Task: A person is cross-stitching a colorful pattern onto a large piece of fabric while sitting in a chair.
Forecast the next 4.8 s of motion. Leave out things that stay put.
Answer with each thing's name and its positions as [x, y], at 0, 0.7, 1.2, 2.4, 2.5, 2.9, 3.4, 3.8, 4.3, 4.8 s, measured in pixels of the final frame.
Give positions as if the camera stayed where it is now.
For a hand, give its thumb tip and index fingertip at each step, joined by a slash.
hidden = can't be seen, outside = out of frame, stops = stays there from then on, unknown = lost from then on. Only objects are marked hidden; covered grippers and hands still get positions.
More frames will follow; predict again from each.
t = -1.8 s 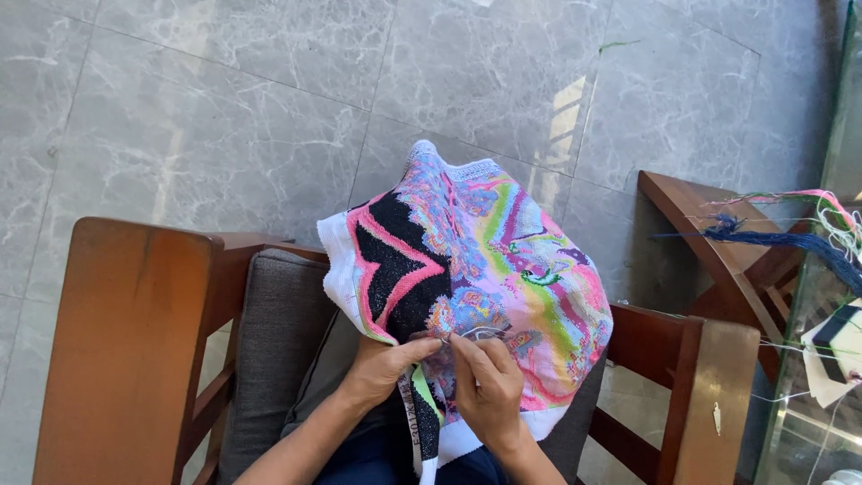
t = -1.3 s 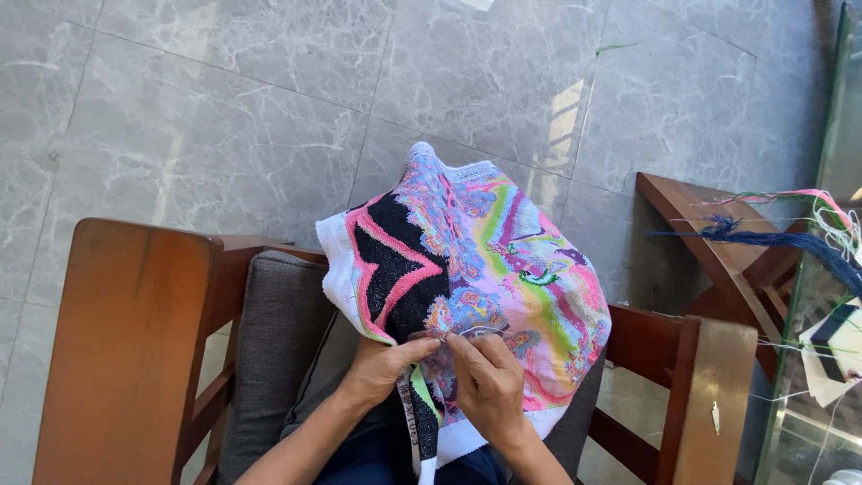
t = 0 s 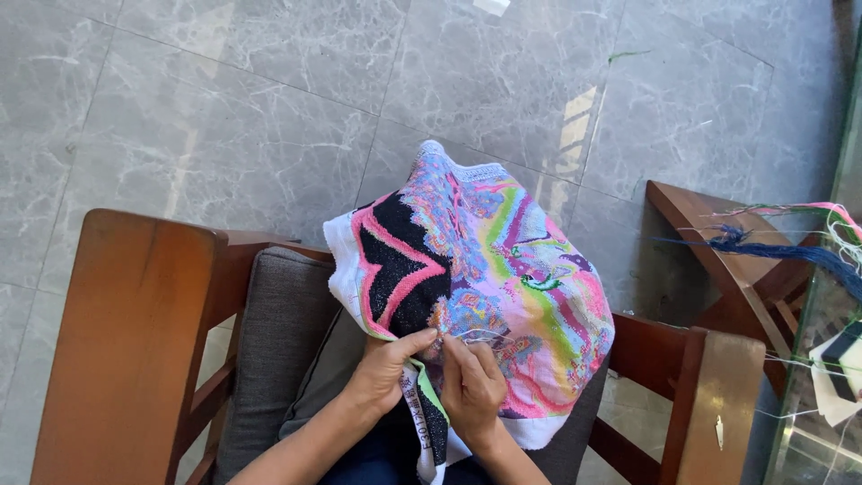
needle with white thread: [442, 333] [442, 334] [441, 341] [662, 246] [588, 280] [446, 337] stops
left hand: [437, 332]/[425, 298] [437, 338]/[436, 315] [433, 351]/[426, 305] [430, 346]/[420, 295] [431, 344]/[418, 292] [433, 336]/[423, 294] [431, 336]/[429, 298] [433, 335]/[424, 294] stops
right hand: [447, 347]/[447, 336] [442, 340]/[450, 342] [447, 343]/[450, 350] [703, 276]/[711, 288] [611, 299]/[620, 299] [455, 347]/[451, 335] [453, 346]/[450, 334] [453, 342]/[450, 334] [454, 341]/[449, 334] [454, 334]/[448, 333]

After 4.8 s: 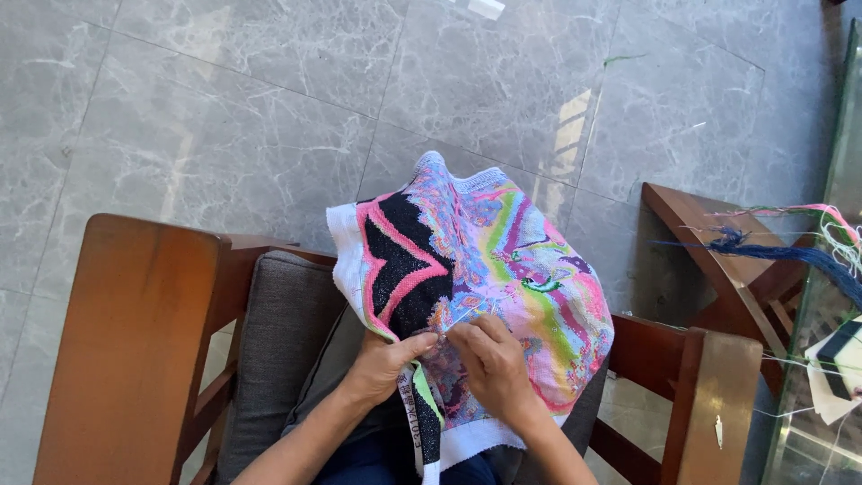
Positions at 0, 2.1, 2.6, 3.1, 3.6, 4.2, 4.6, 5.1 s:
needle with white thread: [446, 333] hidden [445, 332] [445, 333] [443, 333] [442, 332] [437, 333] [422, 320]

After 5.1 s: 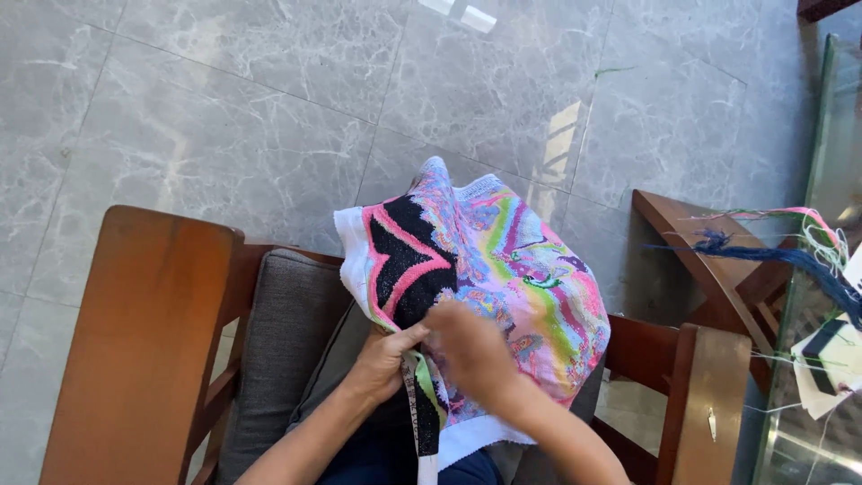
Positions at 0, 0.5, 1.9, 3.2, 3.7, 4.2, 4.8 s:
needle with white thread: [431, 313] [668, 235] [446, 324] [435, 327] [463, 329] [489, 331] [451, 328]
left hand: [430, 324]/[418, 289] [431, 318]/[421, 287] [439, 329]/[424, 294] [437, 341]/[430, 300] [430, 320]/[422, 288] [439, 334]/[429, 296] [442, 335]/[432, 302]
right hand: [459, 322]/[440, 323] [723, 250]/[730, 266] [456, 328]/[450, 322] [451, 329]/[442, 327] unknown

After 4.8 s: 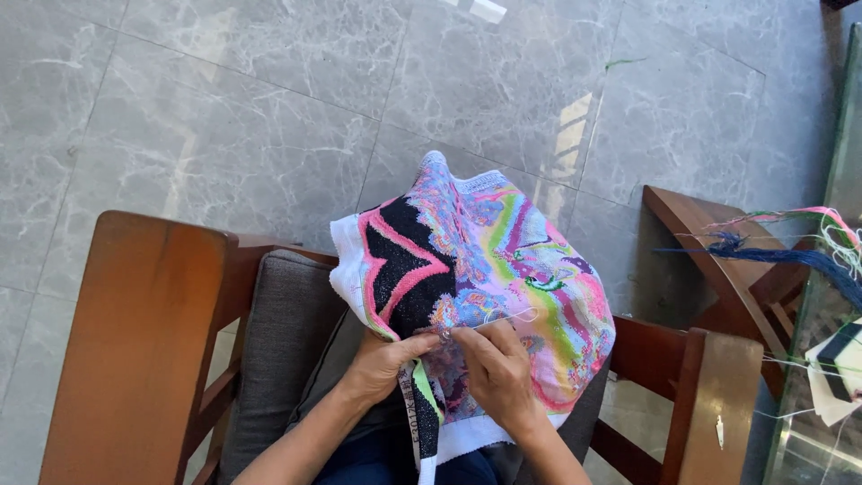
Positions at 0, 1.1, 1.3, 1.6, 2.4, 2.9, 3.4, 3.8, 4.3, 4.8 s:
needle with white thread: [448, 333] [446, 327] [449, 325] [449, 324] [452, 319] [423, 335] [444, 343] [460, 349] [445, 332] [443, 333]
left hand: [441, 338]/[431, 304] [439, 339]/[427, 299] [438, 333]/[426, 296] [440, 331]/[426, 290] [443, 332]/[432, 290] [437, 344]/[434, 305] [433, 319]/[425, 290] [434, 327]/[424, 292] stops
right hand: [464, 339]/[456, 327] [461, 330]/[450, 330] [457, 321]/[453, 325] [455, 320]/[452, 327] [463, 321]/[459, 315] [431, 353]/[429, 347] unknown

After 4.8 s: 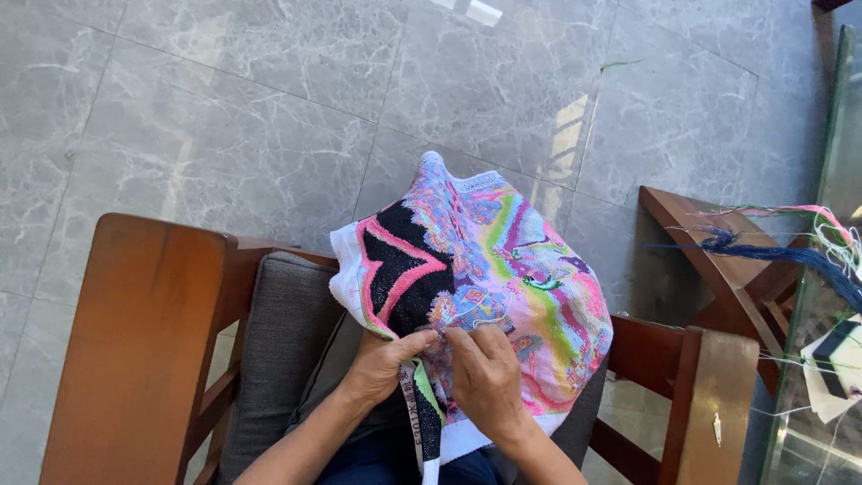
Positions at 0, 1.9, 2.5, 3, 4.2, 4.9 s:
needle with white thread: [443, 333] [535, 464] [442, 341] [443, 339] [444, 339] [448, 330]
right hand: [460, 337]/[450, 332] [474, 481]/outside [457, 351]/[449, 339] [457, 348]/[452, 334] [451, 340]/[449, 334] [457, 328]/[454, 333]

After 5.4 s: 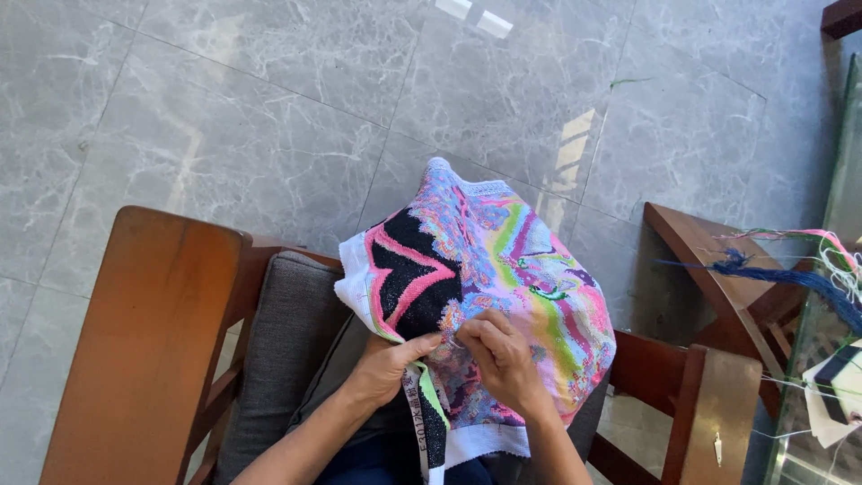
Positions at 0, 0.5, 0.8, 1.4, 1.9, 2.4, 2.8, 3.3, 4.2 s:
needle with white thread: [455, 335] [455, 338] [438, 340] [460, 301] [640, 261] [454, 339] [447, 334] stops
left hand: [441, 336]/[430, 298] [441, 350]/[430, 299] [445, 351]/[430, 299] [426, 325]/[415, 287] [425, 323]/[415, 286] [433, 331]/[417, 289] [433, 333]/[420, 293] stops
right hand: [463, 333]/[460, 336] [465, 341]/[461, 333] [451, 342]/[446, 340] [486, 290]/[466, 313] [741, 267]/[733, 262] [464, 346]/[460, 342] [461, 339]/[453, 329] stops

